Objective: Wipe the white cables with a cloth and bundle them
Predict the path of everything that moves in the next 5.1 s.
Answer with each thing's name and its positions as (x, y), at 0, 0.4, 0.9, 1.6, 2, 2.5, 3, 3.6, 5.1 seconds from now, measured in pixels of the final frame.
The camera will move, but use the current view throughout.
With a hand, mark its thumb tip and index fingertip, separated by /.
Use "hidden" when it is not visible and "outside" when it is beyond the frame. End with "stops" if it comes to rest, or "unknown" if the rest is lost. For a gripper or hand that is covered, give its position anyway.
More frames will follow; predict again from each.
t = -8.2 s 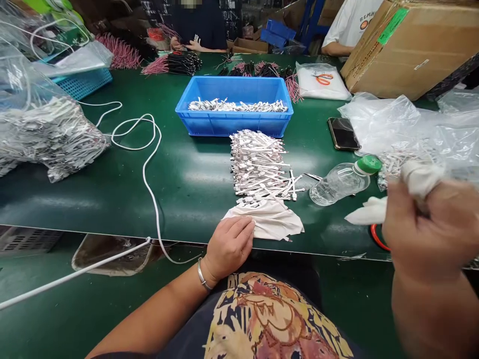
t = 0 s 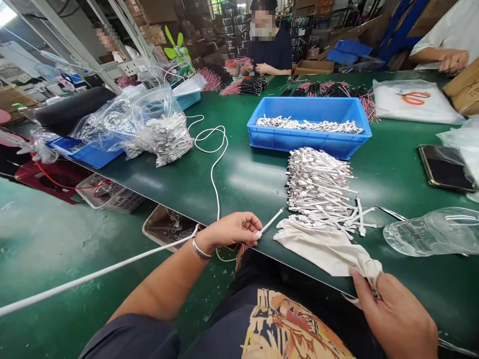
white wiping cloth: (368, 275) (368, 274) (365, 275) (406, 281) (374, 273) (370, 266) (384, 274) (406, 271) (406, 271)
short white cable: (269, 222) (259, 203) (244, 180) (246, 176) stops
short white cable: hidden hidden hidden hidden hidden hidden hidden (331, 216) (345, 244)
left hand: (263, 238)/(262, 231) (251, 218)/(254, 215) (238, 177)/(237, 175) (276, 151)/(279, 145) (283, 164)/(284, 160) (286, 164)/(288, 162) (304, 169)/(306, 165) (315, 208)/(322, 205) (330, 234)/(334, 231)
right hand: (356, 274)/(380, 305) (356, 275)/(376, 303) (355, 277)/(373, 300) (395, 274)/(409, 263) (371, 264)/(373, 259) (369, 260)/(370, 257) (388, 265)/(388, 259) (344, 228)/(347, 233) (370, 265)/(366, 257)

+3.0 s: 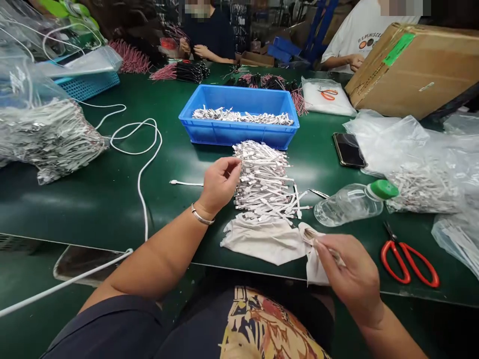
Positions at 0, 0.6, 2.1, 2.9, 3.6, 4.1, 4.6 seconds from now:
white wiping cloth: (316, 254) (331, 242) stops
short white cable: hidden (273, 211) (283, 240) (279, 241) (276, 252) stops
short white cable: hidden hidden hidden hidden (296, 190) (298, 204) (294, 242)
left hand: (241, 169)/(244, 165) (257, 208)/(263, 203) (269, 235)/(273, 230) (269, 226)/(262, 244) (266, 251)/(261, 252) (267, 248)/(267, 244) (269, 243)/(273, 242)
right hand: (317, 248)/(316, 243) (285, 220)/(288, 224) (303, 254)/(301, 246) (303, 247)/(297, 242) (304, 210)/(294, 206) (305, 207)/(304, 192) (282, 240)/(282, 237)

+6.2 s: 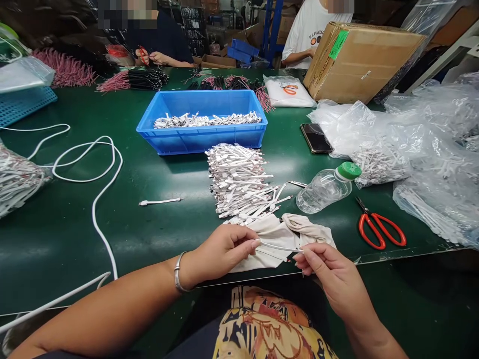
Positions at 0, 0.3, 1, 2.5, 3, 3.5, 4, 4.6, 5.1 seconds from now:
white wiping cloth: (311, 232) (311, 232) (311, 232) outside (323, 348) (308, 327) (313, 322) (293, 298) (292, 303)
short white cable: (278, 246) (277, 247) (271, 245) (267, 246) stops
left hand: (260, 244)/(258, 253) (262, 238)/(255, 251) (249, 250)/(258, 252) outside (306, 330)/(302, 333) (295, 296)/(271, 320) (302, 324)/(291, 318) (286, 260)/(273, 290) (294, 264)/(279, 286)
right hand: (306, 252)/(299, 254) (305, 252)/(299, 261) (298, 254)/(290, 250) outside/(313, 306) outside (327, 324)/(292, 320) (322, 314)/(299, 310) (305, 330)/(293, 315) (317, 318)/(307, 309)

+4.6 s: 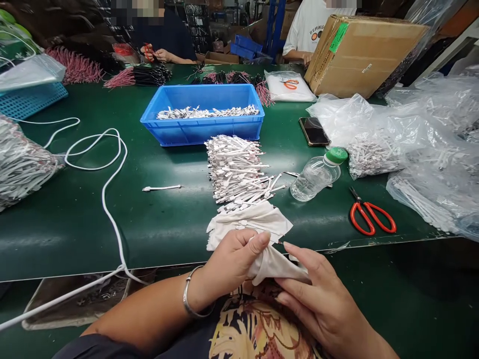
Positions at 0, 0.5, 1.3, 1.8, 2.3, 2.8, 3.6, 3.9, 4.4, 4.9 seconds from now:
white wiping cloth: (275, 265) (273, 266) (289, 267) (288, 262) (314, 263) (286, 243) (284, 243) (290, 245) (266, 236) (319, 237)
left hand: (271, 232)/(259, 260) (277, 235)/(265, 257) (292, 236)/(286, 265) (290, 230)/(285, 262) (319, 318)/(322, 293) (241, 240)/(246, 231) (250, 241)/(247, 233) (249, 242)/(249, 229) (247, 241)/(248, 231) (244, 236)/(245, 237)
right hand: (288, 298)/(277, 284) (298, 285)/(287, 274) (312, 293)/(295, 293) (298, 303)/(283, 288) unknown

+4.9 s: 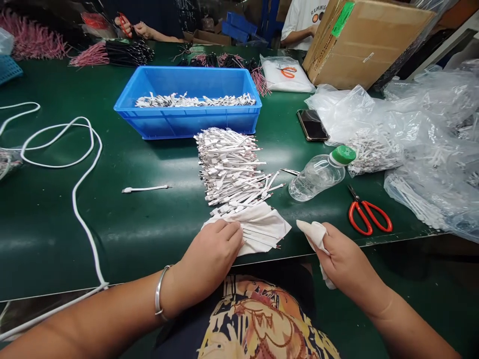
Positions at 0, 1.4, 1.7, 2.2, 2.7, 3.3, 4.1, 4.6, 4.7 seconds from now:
white wiping cloth: (317, 239) (297, 233) (295, 230) (295, 228) (297, 228) (296, 230) (316, 257) stops
short white cable: (259, 240) (244, 247) (152, 189) (141, 190) stops
short white cable: (260, 232) (252, 235) (154, 186) (142, 188) stops
short white cable: hidden hidden hidden hidden (279, 183) (280, 181) (274, 230) (275, 237) (274, 238)
left hand: (240, 243)/(240, 243) (216, 245)/(220, 245) (137, 200)/(143, 200) (258, 200)/(253, 203) (272, 203)/(265, 198) (278, 202)/(273, 194) (259, 231)/(257, 234) (257, 236)/(256, 240) (257, 236)/(256, 240)
right hand: (314, 240)/(302, 237) (286, 237)/(290, 239) (286, 235)/(290, 238) (288, 233)/(292, 236) (292, 233)/(293, 235) (290, 234)/(293, 236) (303, 241)/(295, 235) (296, 246)/(296, 249) (297, 247)/(298, 253)

